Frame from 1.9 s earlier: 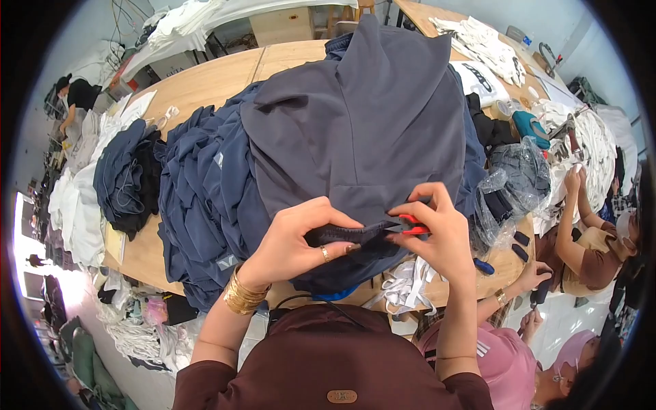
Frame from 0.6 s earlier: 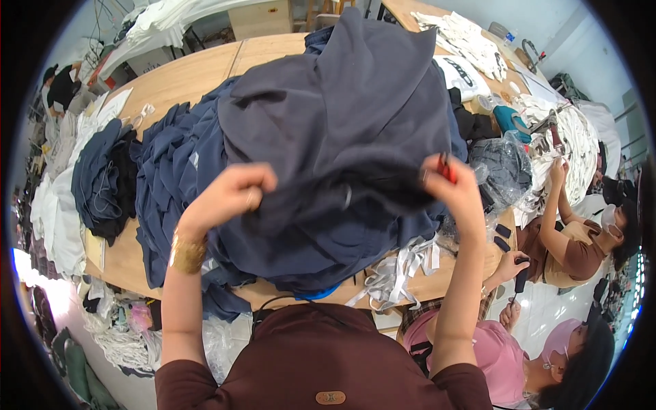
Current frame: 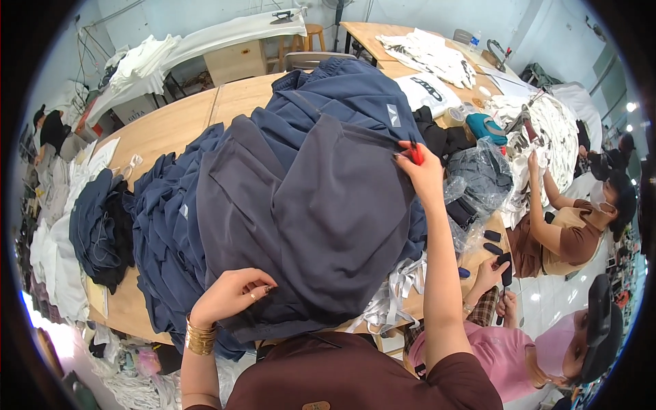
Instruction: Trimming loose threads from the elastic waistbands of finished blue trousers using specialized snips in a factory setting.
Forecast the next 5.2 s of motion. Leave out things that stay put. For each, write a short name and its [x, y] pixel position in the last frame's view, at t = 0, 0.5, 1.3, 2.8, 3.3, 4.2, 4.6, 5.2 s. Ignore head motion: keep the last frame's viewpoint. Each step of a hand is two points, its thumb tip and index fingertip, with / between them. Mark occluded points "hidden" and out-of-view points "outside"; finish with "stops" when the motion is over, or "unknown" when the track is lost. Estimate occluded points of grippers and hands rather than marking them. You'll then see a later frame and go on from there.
dark grey shorts: [308, 225] [316, 237] [309, 252] [314, 247] [315, 231] [285, 239] [280, 230] [279, 236]
red-handled thread snips: [415, 153] [369, 193] [410, 213] [390, 246] [366, 272] [390, 258] [397, 256] [414, 234]
left hand: [265, 290]/[271, 285] [337, 214]/[343, 158] [274, 227]/[268, 226] [362, 275]/[365, 251] [304, 236]/[323, 228] [306, 234]/[335, 228] [302, 238]/[333, 235] [242, 137]/[236, 135]
right hand: [398, 157]/[403, 145] [358, 199]/[359, 184] [395, 220]/[396, 214] [380, 239]/[383, 229] [369, 279]/[364, 263] [365, 258]/[375, 253] [369, 260]/[378, 256] [400, 230]/[402, 223]

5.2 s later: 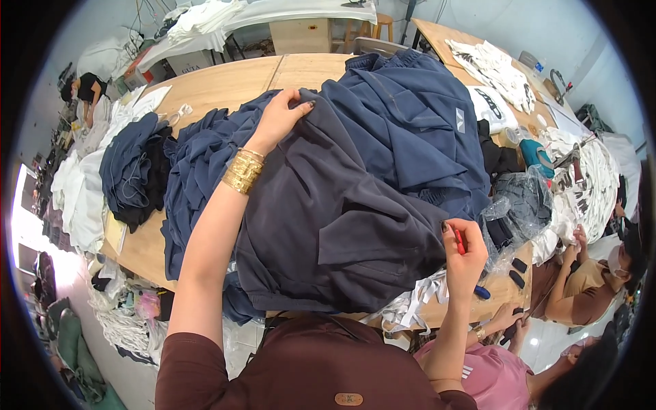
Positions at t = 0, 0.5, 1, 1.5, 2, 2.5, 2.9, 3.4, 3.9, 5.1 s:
dark grey shorts: [328, 210] [328, 221] [337, 227] [327, 228] [319, 223] [323, 228] [328, 226] [337, 284] [324, 284] [298, 237]
red-handled thread snips: [458, 240] [386, 277] [379, 280] [367, 207] [425, 220] [423, 281] [382, 279] [300, 244] [312, 242] [334, 273]
left hand: [310, 105]/[303, 103] [269, 145]/[268, 124] [345, 216]/[344, 195] [326, 215]/[322, 212] [310, 206]/[305, 202] [262, 189]/[272, 169] [266, 191]/[262, 173] [295, 250]/[293, 194] [302, 258]/[297, 222] [296, 249]/[293, 251]
right hand: [446, 233]/[450, 226] [388, 274]/[386, 263] [381, 279]/[382, 268] [353, 210]/[355, 198] [405, 221]/[402, 224] [411, 285]/[405, 275] [373, 285]/[369, 272] [307, 245]/[309, 230] [320, 245]/[324, 234] [320, 278]/[341, 272]

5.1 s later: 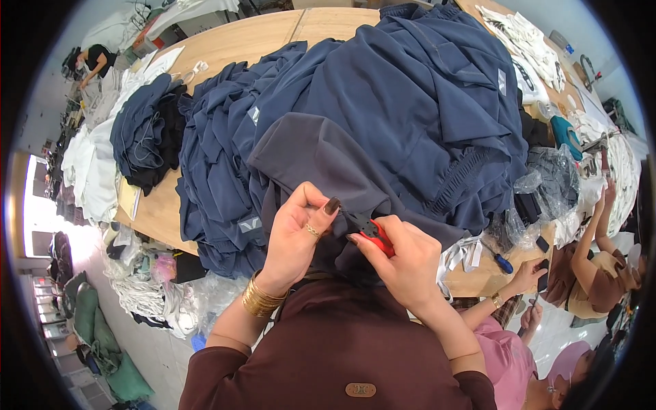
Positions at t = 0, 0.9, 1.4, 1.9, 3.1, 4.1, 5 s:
dark grey shorts: [333, 190] [332, 187] [331, 185] [336, 184] [369, 223] [372, 227] [373, 228]
red-handled thread snips: [371, 232] [375, 227] [382, 227] [384, 235] [456, 200] [472, 207] [457, 197]
left hand: [330, 203]/[325, 206] [339, 213]/[333, 172] [341, 217]/[344, 172] [335, 218]/[354, 165] [372, 167]/[368, 185] [379, 167]/[384, 194] [392, 190]/[397, 194]
right hand: [355, 237]/[379, 232] [366, 235]/[382, 222] [367, 227]/[381, 223] [360, 233]/[381, 210] [438, 192]/[442, 181] [443, 197]/[451, 170] [431, 195]/[440, 186]

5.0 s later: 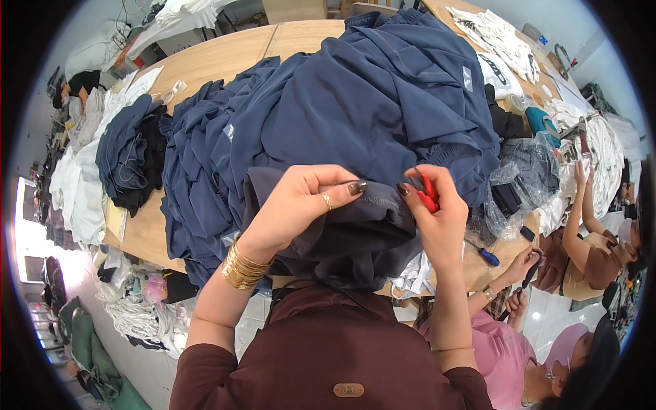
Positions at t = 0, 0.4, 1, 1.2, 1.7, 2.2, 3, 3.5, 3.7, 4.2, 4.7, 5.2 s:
dark grey shorts: [343, 231] [341, 230] [342, 229] [342, 229] [345, 233] [345, 233] [345, 231] [345, 238] [344, 239] [338, 241] [345, 241] [340, 244]
red-handled thread snips: [424, 194] [406, 217] [405, 214] [402, 213] [399, 211] [404, 214] [421, 201] [424, 202] [432, 210] [408, 228] [429, 209] [411, 229]
left hand: [356, 192]/[363, 196] [354, 185]/[367, 168] [353, 184]/[365, 155] [353, 186]/[364, 157] [358, 188]/[366, 159] [354, 191]/[354, 150] [338, 176]/[349, 149] [365, 208]/[363, 211] [364, 204]/[358, 211] [361, 205]/[358, 211] [366, 210]/[365, 214] [368, 211]/[362, 218]
right hand: [398, 195]/[407, 184] [387, 218]/[409, 209] [385, 215]/[408, 208] [384, 215]/[405, 208] [384, 209]/[402, 206] [387, 213]/[408, 213] [395, 212]/[394, 208] [402, 201]/[405, 194] [408, 210]/[423, 193] [392, 227]/[408, 214] [411, 207]/[423, 199] [394, 228]/[413, 225]

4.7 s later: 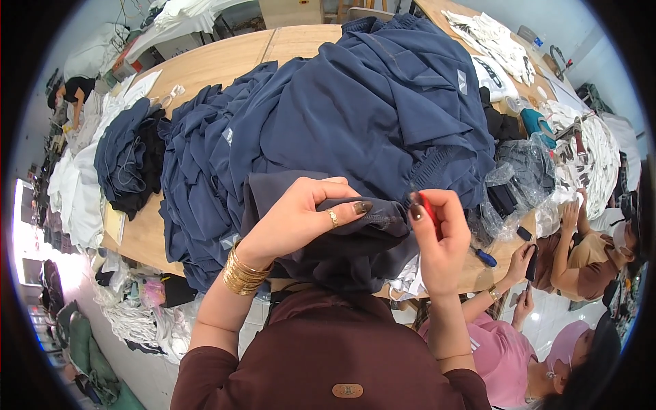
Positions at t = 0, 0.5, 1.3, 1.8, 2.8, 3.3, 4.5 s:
dark grey shorts: [343, 241] [339, 244] [345, 241] [343, 240] [356, 229] [344, 221] [427, 192]
red-handled thread snips: [425, 209] [408, 229] [469, 207] [436, 200] [496, 172] [393, 216] hidden
left hand: [364, 211]/[363, 215] [366, 212]/[359, 219] [357, 201]/[360, 211] [355, 196]/[362, 209] [299, 204]/[299, 206] [306, 174]/[325, 174] [303, 212]/[308, 202]
right hand: [408, 207]/[419, 199] [391, 228]/[410, 225] [445, 198]/[445, 204] [409, 202]/[402, 190] [475, 164]/[472, 162] [363, 218]/[373, 204] unknown

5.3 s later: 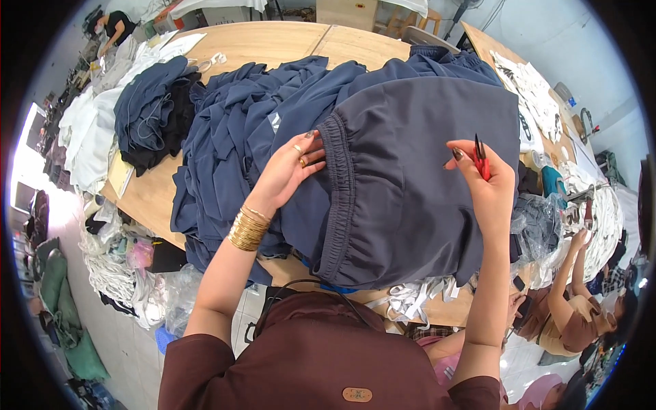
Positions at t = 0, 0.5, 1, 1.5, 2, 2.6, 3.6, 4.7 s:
dark grey shorts: [410, 184] [431, 186] [483, 187] [473, 91] [432, 138] [431, 132] [432, 135] [438, 155]
red-handled thread snips: [481, 160] [421, 151] hidden [599, 161] [471, 247] [523, 197] [504, 199] [442, 248]
left hand: [305, 136]/[319, 131] [377, 201]/[371, 157] [419, 140]/[421, 149] [357, 44]/[410, 11] [328, 184]/[348, 151] [332, 118]/[340, 130] [398, 181]/[393, 177] [410, 203]/[408, 207]
right hand: [461, 155]/[454, 148] [413, 154]/[415, 121] [613, 104]/[616, 91] [580, 148]/[579, 143] [463, 234]/[472, 212] [509, 187]/[504, 186] [488, 187]/[481, 190] [417, 233]/[426, 223]

